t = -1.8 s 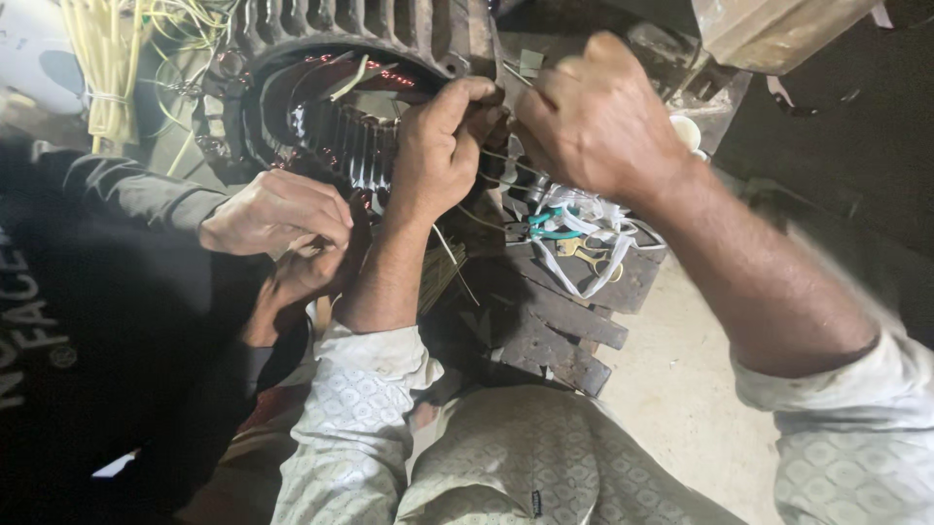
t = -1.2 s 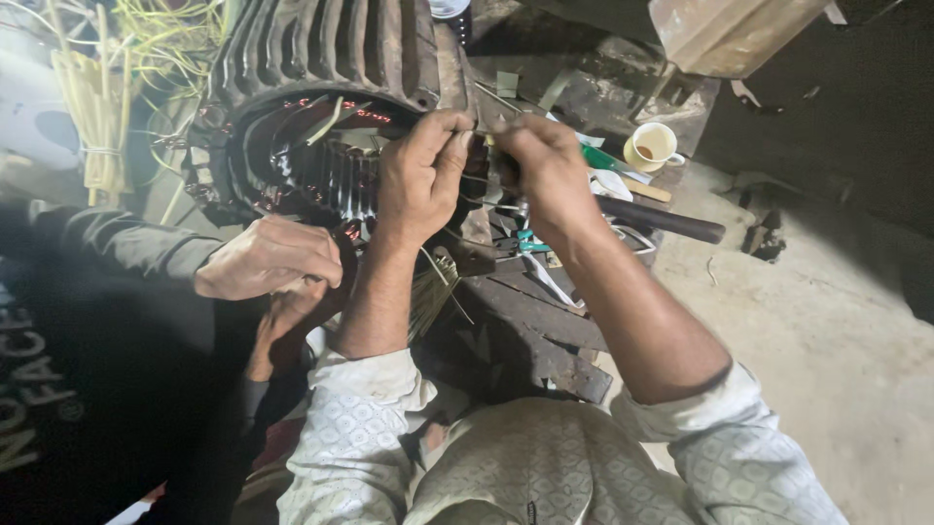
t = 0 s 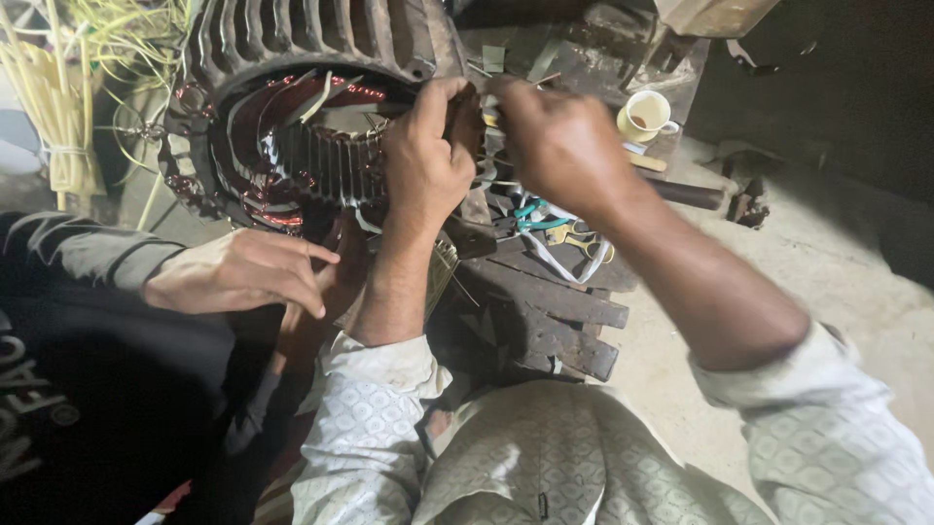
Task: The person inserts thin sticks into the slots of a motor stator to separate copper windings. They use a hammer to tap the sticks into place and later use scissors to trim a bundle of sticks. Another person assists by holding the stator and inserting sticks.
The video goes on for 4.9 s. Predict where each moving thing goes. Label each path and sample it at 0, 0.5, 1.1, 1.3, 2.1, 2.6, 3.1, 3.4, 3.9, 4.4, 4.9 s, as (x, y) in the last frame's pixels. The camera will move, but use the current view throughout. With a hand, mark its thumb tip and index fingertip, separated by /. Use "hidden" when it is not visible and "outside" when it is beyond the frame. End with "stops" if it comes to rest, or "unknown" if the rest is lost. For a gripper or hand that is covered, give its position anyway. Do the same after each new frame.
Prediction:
flat metal scraping blade: hidden hidden hidden hidden (486, 124) hidden hidden hidden (504, 265) (515, 268) hidden
long sleeved copper lead wire: (477, 93) (477, 93) (481, 104) (473, 116) (472, 122) (481, 115) (477, 152) (432, 143) (352, 127) (377, 124) (406, 125)
left hand: (463, 106)/(459, 83) (468, 99)/(464, 92) (469, 103)/(465, 98) (462, 114)/(461, 104) (452, 117)/(459, 99) (449, 123)/(461, 96) (472, 114)/(466, 104) (414, 110)/(405, 98) (314, 165)/(346, 119) (357, 171)/(346, 165) (464, 149)/(445, 152)
right hand: (510, 125)/(507, 94) (551, 113)/(544, 75) (598, 103)/(601, 85) (510, 141)/(512, 138) (468, 128)/(487, 133) (528, 141)/(560, 113) (562, 190)/(581, 186) (530, 252)/(544, 241) (528, 283)/(531, 267) (536, 274)/(538, 260) (526, 294)/(527, 282)

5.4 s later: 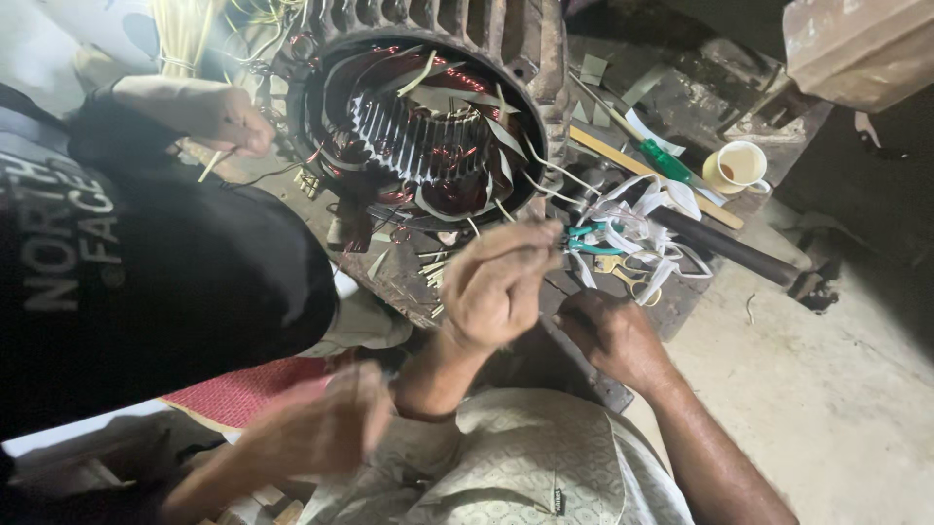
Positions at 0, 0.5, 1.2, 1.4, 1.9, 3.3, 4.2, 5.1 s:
flat metal scraping blade: hidden hidden (630, 216) (585, 196) hidden hidden hidden hidden
long sleeved copper lead wire: (524, 133) (546, 140) (551, 142) (544, 147) (545, 154) (524, 85) (541, 82) hidden
left hand: (546, 249)/(536, 245) (527, 113)/(559, 99) (533, 120)/(574, 114) (531, 128)/(576, 114) (533, 129)/(575, 128) (496, 100)/(520, 79) (533, 83)/(546, 63) (523, 118)/(534, 83)
right hand: (563, 321)/(566, 311) (567, 325)/(572, 315) (622, 174)/(605, 172) (566, 155)/(546, 153) (565, 298)/(553, 297) (613, 318)/(601, 313) (600, 95)/(589, 64) (568, 116)/(558, 111)

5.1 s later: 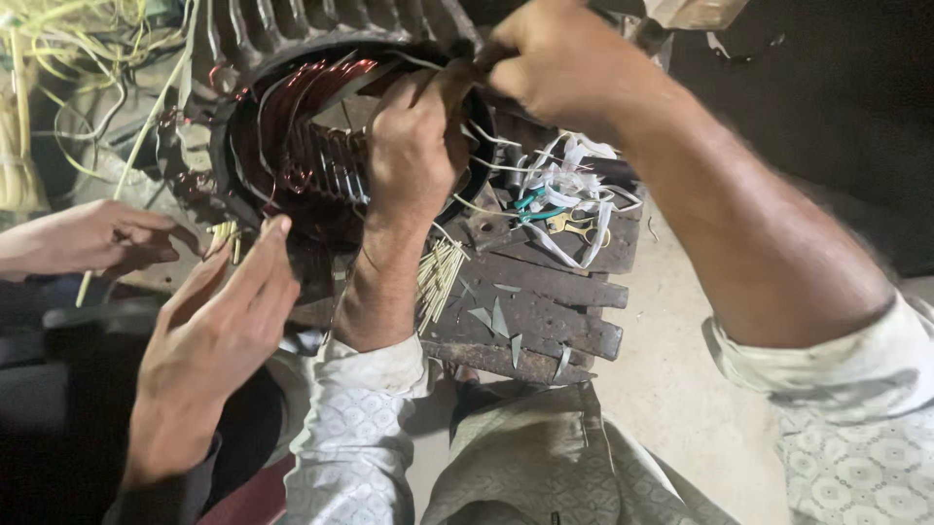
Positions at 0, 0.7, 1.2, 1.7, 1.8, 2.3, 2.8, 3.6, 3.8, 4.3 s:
flat metal scraping blade: hidden hidden hidden (559, 172) (535, 154) (460, 124) hidden hidden hidden hidden
sleeved copper lead wire: hidden hidden hidden hidden (438, 73) (443, 99) (456, 106) (447, 83) (439, 110) (449, 118)
right hand: (504, 85)/(490, 84) (518, 103)/(500, 82) unknown

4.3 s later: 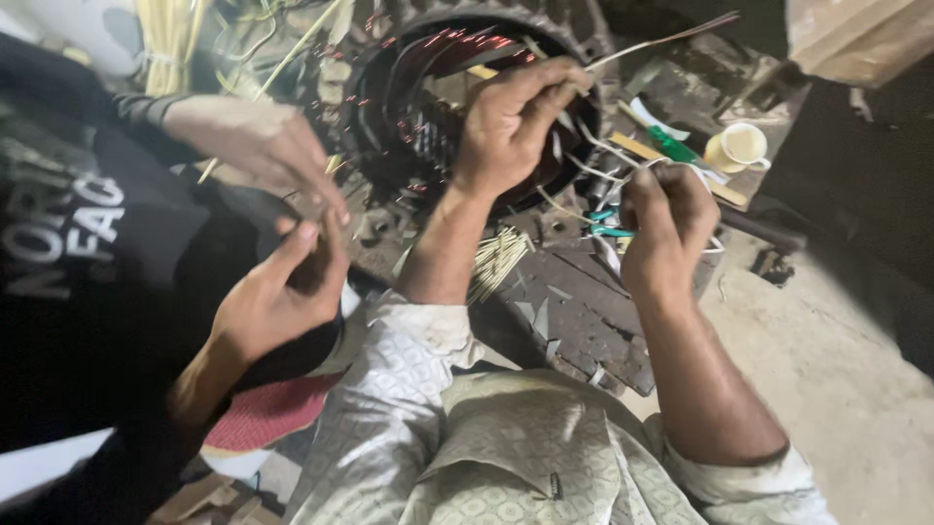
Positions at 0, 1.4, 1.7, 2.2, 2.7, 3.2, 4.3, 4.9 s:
flat metal scraping blade: hidden hidden (575, 134) hidden hidden hidden hidden (603, 152)
sleeved copper lead wire: (565, 117) hidden (575, 85) (576, 87) (583, 92) (582, 91) (582, 91) (568, 103)
left hand: (567, 89)/(579, 77) (569, 92)/(579, 76) (554, 85)/(571, 69) (562, 86)/(578, 67) (571, 86)/(584, 74) (570, 86)/(580, 73) (570, 92)/(583, 78) (545, 100)/(569, 80)
right hand: (642, 167)/(641, 186) (618, 179)/(626, 181) (605, 98)/(592, 123) (606, 96)/(624, 85) (599, 178)/(600, 183) (670, 153)/(660, 165) (668, 163)/(684, 164) (582, 121)/(565, 119)

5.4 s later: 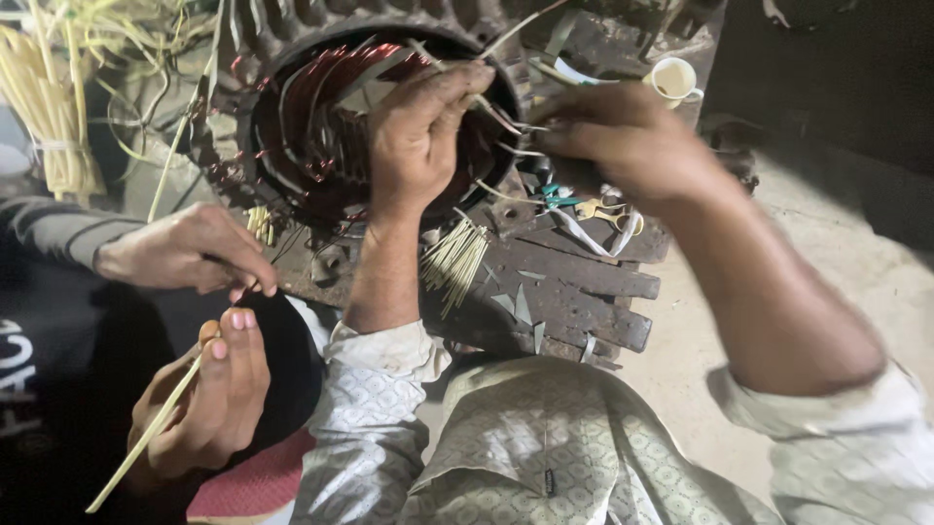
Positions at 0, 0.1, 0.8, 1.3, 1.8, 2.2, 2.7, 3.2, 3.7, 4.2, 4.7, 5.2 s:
flat metal scraping blade: (566, 163) (516, 153) hidden hidden (611, 34) hidden hidden hidden hidden hidden hidden hidden
sleeved copper lead wire: (485, 104) (474, 98) (495, 65) (513, 38) (502, 48) (512, 37) (502, 48) (491, 60) (495, 81) (486, 76) (476, 71) hidden
left hand: (468, 92)/(478, 76) (463, 89)/(476, 74) (470, 48)/(470, 24) (478, 46)/(480, 29) (479, 56)/(477, 40) (475, 57)/(475, 42) (464, 43)/(467, 28) (461, 68)/(471, 50) (459, 79)/(471, 65) (451, 85)/(473, 66) (461, 80)/(470, 59) (377, 59)/(400, 40)
right hand: (551, 140)/(535, 130) (510, 126)/(500, 120) (520, 57)/(508, 29) (567, 45)/(554, 18) (577, 45)/(566, 1) (625, 35)/(619, 12) (503, 50)/outside (551, 94)/(549, 91) (573, 73)/(574, 102) (566, 94)/(561, 94) (515, 95)/(544, 101) (680, 199)/(681, 191)

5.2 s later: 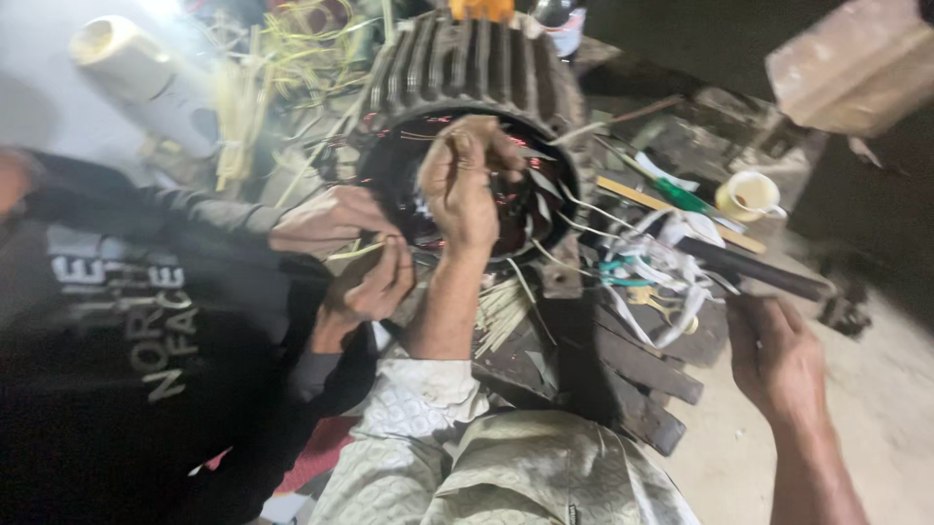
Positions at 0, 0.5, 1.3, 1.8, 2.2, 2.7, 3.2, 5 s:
flat metal scraping blade: hidden hidden hidden (563, 160) (691, 264) (602, 252) (527, 241) hidden
short sleeved copper lead wire: hidden (499, 128) (517, 132) (528, 150) (543, 186) (505, 157) (509, 163) hidden
left hand: (468, 137)/(491, 126) (492, 136)/(518, 156) (563, 152)/(554, 156) (516, 191)/(535, 156) (533, 179)/(545, 156) (499, 186)/(511, 176) (485, 200)/(515, 180) unknown
right hand: (734, 310)/(735, 302) (670, 243)/(669, 230) (747, 43)/(733, 22) (545, 180)/(562, 161) (651, 241)/(670, 244) (602, 230)/(588, 233) (522, 209)/(508, 214) (623, 318)/(635, 320)

